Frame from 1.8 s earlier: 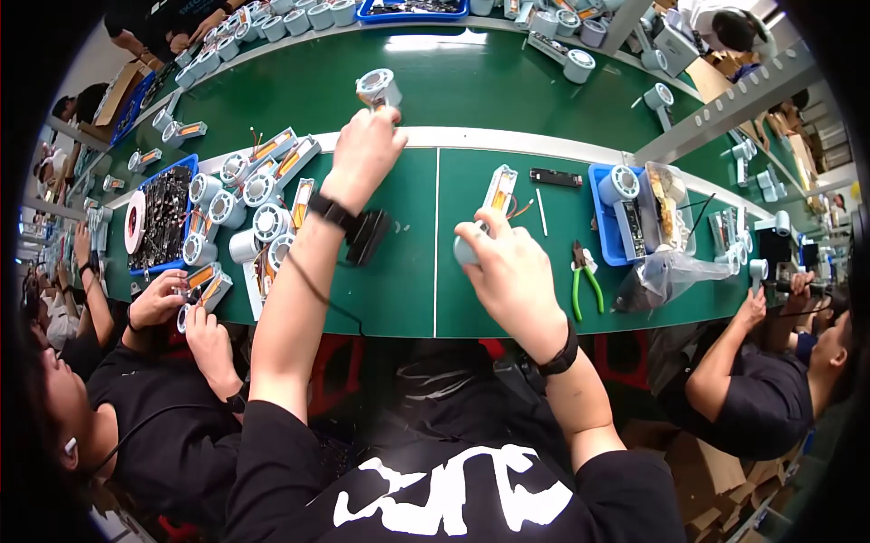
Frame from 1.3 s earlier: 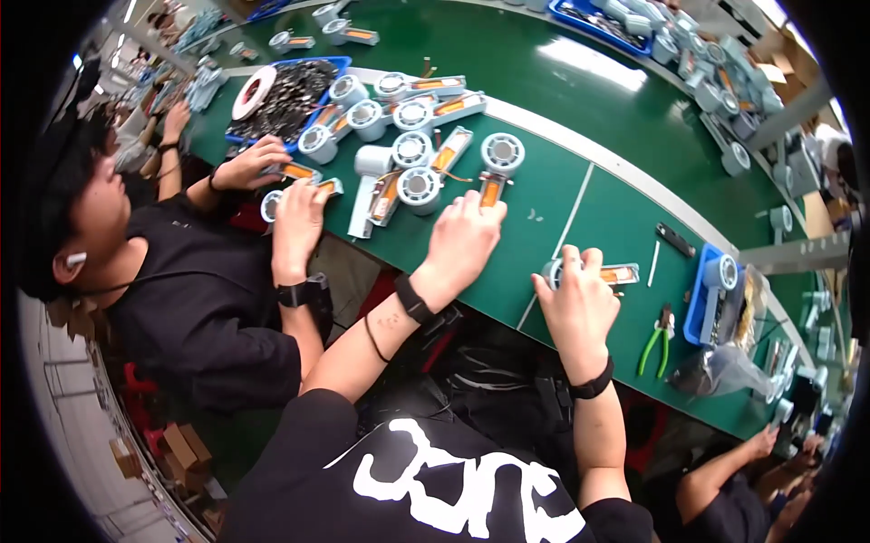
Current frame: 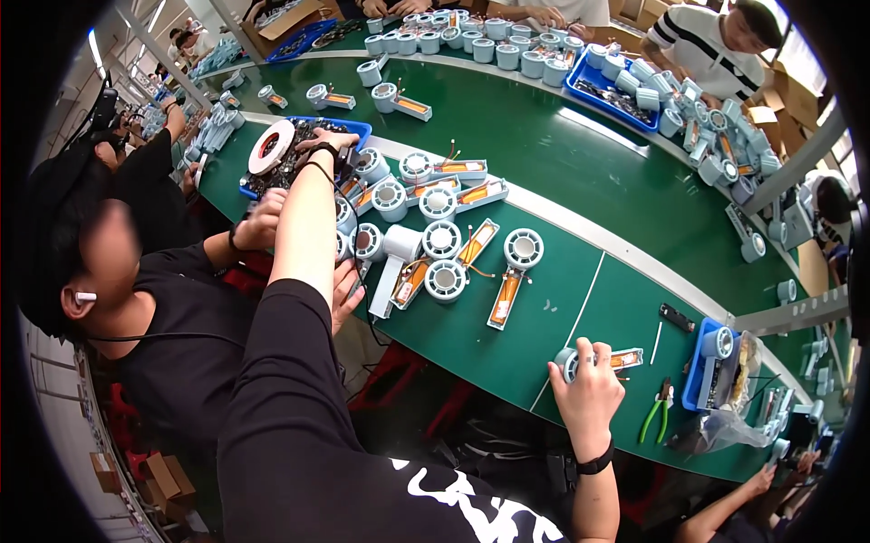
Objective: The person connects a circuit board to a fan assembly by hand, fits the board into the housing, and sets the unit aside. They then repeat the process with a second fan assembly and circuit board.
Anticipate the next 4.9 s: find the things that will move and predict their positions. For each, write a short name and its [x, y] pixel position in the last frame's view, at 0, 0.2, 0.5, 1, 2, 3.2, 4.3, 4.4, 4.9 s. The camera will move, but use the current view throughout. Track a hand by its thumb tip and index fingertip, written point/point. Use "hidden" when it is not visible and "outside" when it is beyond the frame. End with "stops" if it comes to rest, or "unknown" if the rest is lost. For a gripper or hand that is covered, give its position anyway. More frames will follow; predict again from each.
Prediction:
light blue fan assembly with orange battery: [595, 362] [592, 366] [590, 364] [594, 365] [593, 363] [597, 371] [658, 398] [650, 400] [642, 415]
bunch of black circuit boards: hidden hidden hidden hidden hidden [295, 143] [621, 177] [639, 265] [594, 281]
left hand: [346, 142]/[305, 136] [328, 137]/[294, 129] [327, 148]/[297, 128] [316, 152]/[309, 127] [331, 153]/[321, 120] [314, 141]/[299, 118] [617, 217]/[638, 190] [618, 277]/[646, 249] [588, 299]/[613, 267]
right hand: [553, 367]/[580, 345] [550, 370]/[577, 346] [552, 369]/[578, 345] [551, 369]/[576, 345] [553, 368]/[579, 344] [551, 380]/[578, 356] [620, 392]/[651, 375] [622, 398]/[652, 382] [609, 411]/[638, 392]

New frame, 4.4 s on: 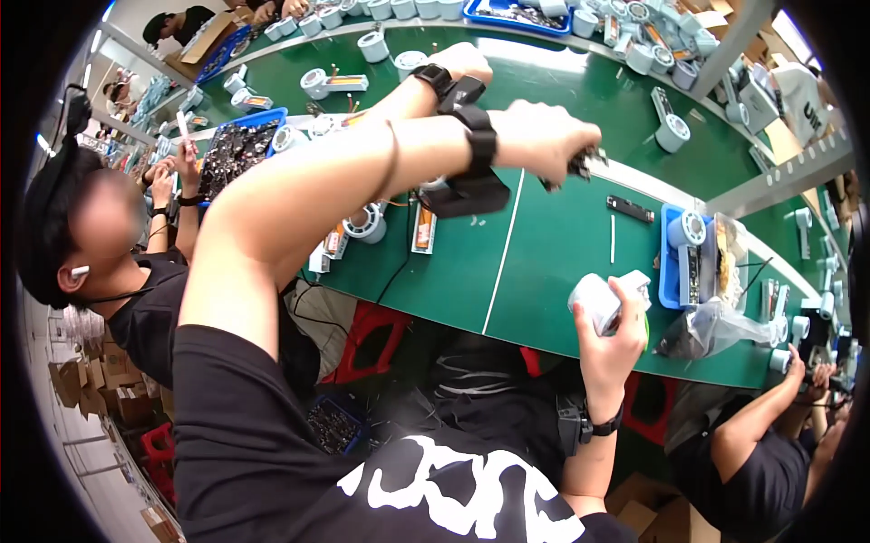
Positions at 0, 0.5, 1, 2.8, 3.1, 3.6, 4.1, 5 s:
light blue fan assembly with orange battery: [606, 297] [604, 318] [601, 313] [555, 281] stops
bunch of black circuit boards: [578, 163] [526, 187] [507, 197] stops
narrow black circuit board: hidden hidden hidden [530, 286] [502, 307] [515, 297] [500, 291] [510, 301]
left hand: [552, 177]/[579, 144] [517, 203]/[540, 166] [321, 105]/[334, 100] [541, 281]/[546, 259] [514, 309]/[515, 296] [537, 309]/[536, 302] [524, 293]/[523, 286] [508, 284]/[523, 276]
right hand: [583, 304]/[614, 281] [573, 321]/[601, 295] [562, 320]/[591, 295] [543, 316]/[556, 301] [543, 306]/[548, 290] [560, 316]/[569, 296] [551, 299]/[551, 283] [531, 294]/[531, 287]

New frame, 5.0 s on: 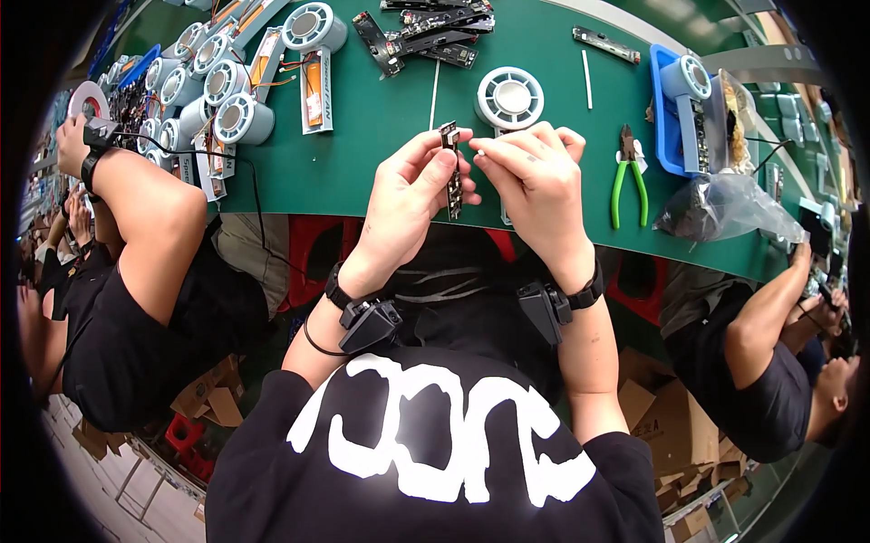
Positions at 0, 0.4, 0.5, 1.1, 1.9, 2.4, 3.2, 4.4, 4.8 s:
narrow black circuit board: [451, 170] [460, 174] [460, 175] [463, 184] [446, 180] [435, 164] [462, 162] [473, 160] [478, 157]
left hand: [444, 147]/[467, 134] [461, 156]/[471, 137] [462, 160]/[471, 137] [470, 165]/[470, 127] [466, 169]/[460, 132] [471, 159]/[466, 142] [460, 154]/[477, 130] [466, 165]/[491, 141] [464, 162]/[489, 137]
right hand: [480, 156]/[478, 147] [484, 154]/[484, 145] [483, 153]/[483, 146] [487, 149]/[487, 147] [484, 156]/[489, 151] [485, 162]/[484, 151] [490, 151]/[495, 145] [493, 158]/[498, 144] [496, 154]/[501, 140]

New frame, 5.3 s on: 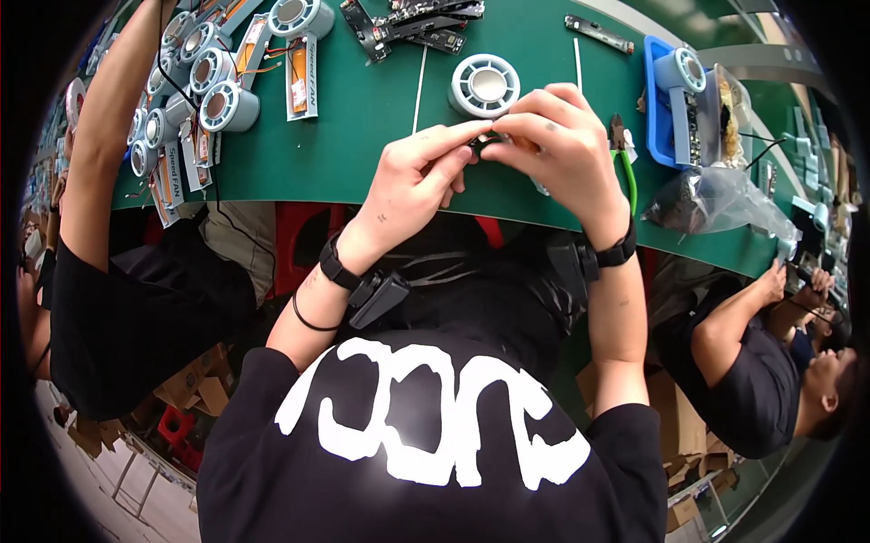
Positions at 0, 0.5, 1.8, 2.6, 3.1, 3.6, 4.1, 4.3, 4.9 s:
narrow black circuit board: [476, 147] [459, 148] [543, 184] [536, 184] [533, 188] [533, 181] [526, 175] [531, 187] [533, 189]
left hand: [459, 150]/[484, 125] [453, 122]/[460, 92] [507, 158]/[521, 140] [498, 144]/[509, 131] [496, 155]/[497, 141] [514, 154]/[520, 144] [510, 158]/[521, 142] [511, 156]/[521, 140] [512, 151]/[517, 141]
right hand: [496, 145]/[504, 112] [496, 184]/[538, 139] [541, 164]/[525, 128] [533, 175]/[521, 136] [528, 175]/[519, 137] [528, 177]/[530, 143] [517, 175]/[526, 142] [528, 174]/[527, 144] [536, 170]/[524, 144]

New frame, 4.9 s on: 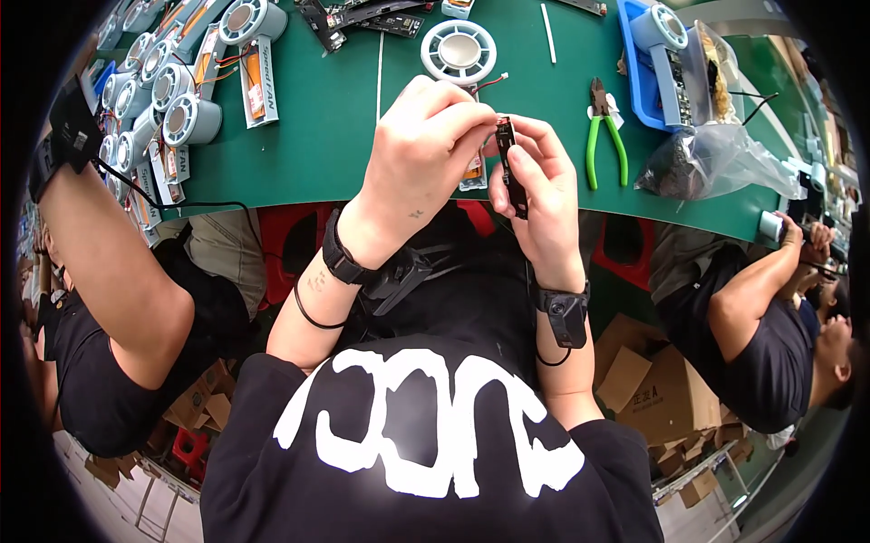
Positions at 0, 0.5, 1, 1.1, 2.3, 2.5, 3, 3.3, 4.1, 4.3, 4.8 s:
narrow black circuit board: [511, 166] [503, 148] [502, 154] [500, 154] [498, 145] [501, 143] [497, 146] [505, 143] [502, 133] [485, 48] [507, 78]
left hand: [483, 127]/[486, 115] [484, 126]/[485, 116] [480, 125]/[483, 114] [480, 126]/[480, 116] [473, 129]/[476, 118] [470, 127]/[474, 115] [470, 131]/[472, 118] [473, 128]/[475, 101] [444, 126]/[439, 104] [478, 114]/[473, 90] [494, 111]/[490, 103]
right hand: [511, 145]/[497, 119] [495, 151]/[497, 117] [496, 147]/[490, 117] [494, 146]/[490, 115] [490, 155]/[489, 116] [497, 154]/[489, 117] [497, 156]/[480, 121] [500, 152]/[487, 118] [494, 131]/[483, 88] [488, 45]/[474, 14] [514, 84]/[502, 63]

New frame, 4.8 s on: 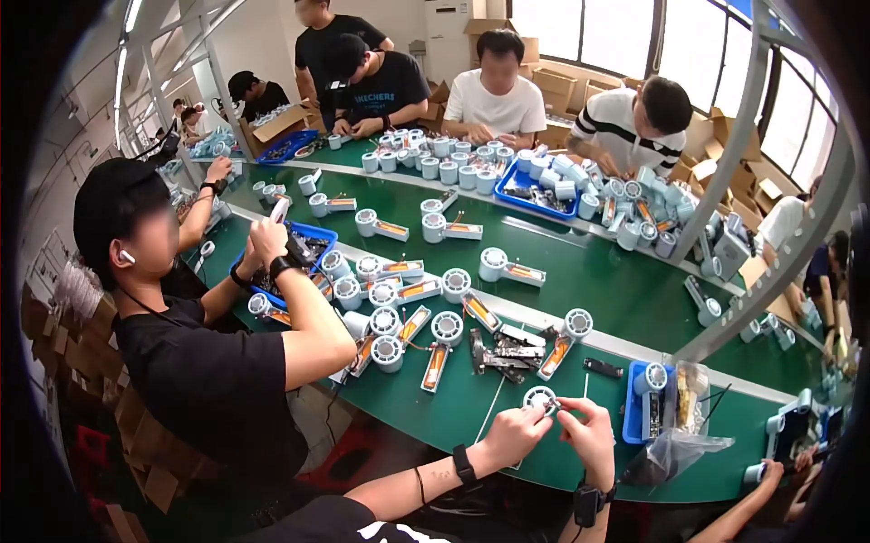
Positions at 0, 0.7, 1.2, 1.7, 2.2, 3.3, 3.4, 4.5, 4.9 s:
narrow black circuit board: [556, 409] [553, 425] [550, 438] [550, 436] [550, 435] [547, 435] [546, 435] [540, 439] [545, 433]
left hand: [544, 425]/[543, 421] [539, 429]/[547, 424] [543, 427]/[544, 423] [543, 426]/[542, 421] [539, 430]/[542, 423] [537, 426]/[534, 422] [537, 426]/[534, 422] [532, 431]/[535, 421] [524, 434]/[524, 416]
right hand: [559, 412]/[556, 400] [545, 438]/[549, 420] [547, 440]/[552, 423] [544, 439]/[551, 422] [546, 439]/[552, 422] [543, 441]/[548, 422] [543, 440]/[548, 422] [536, 444]/[538, 426] [545, 433]/[545, 421]

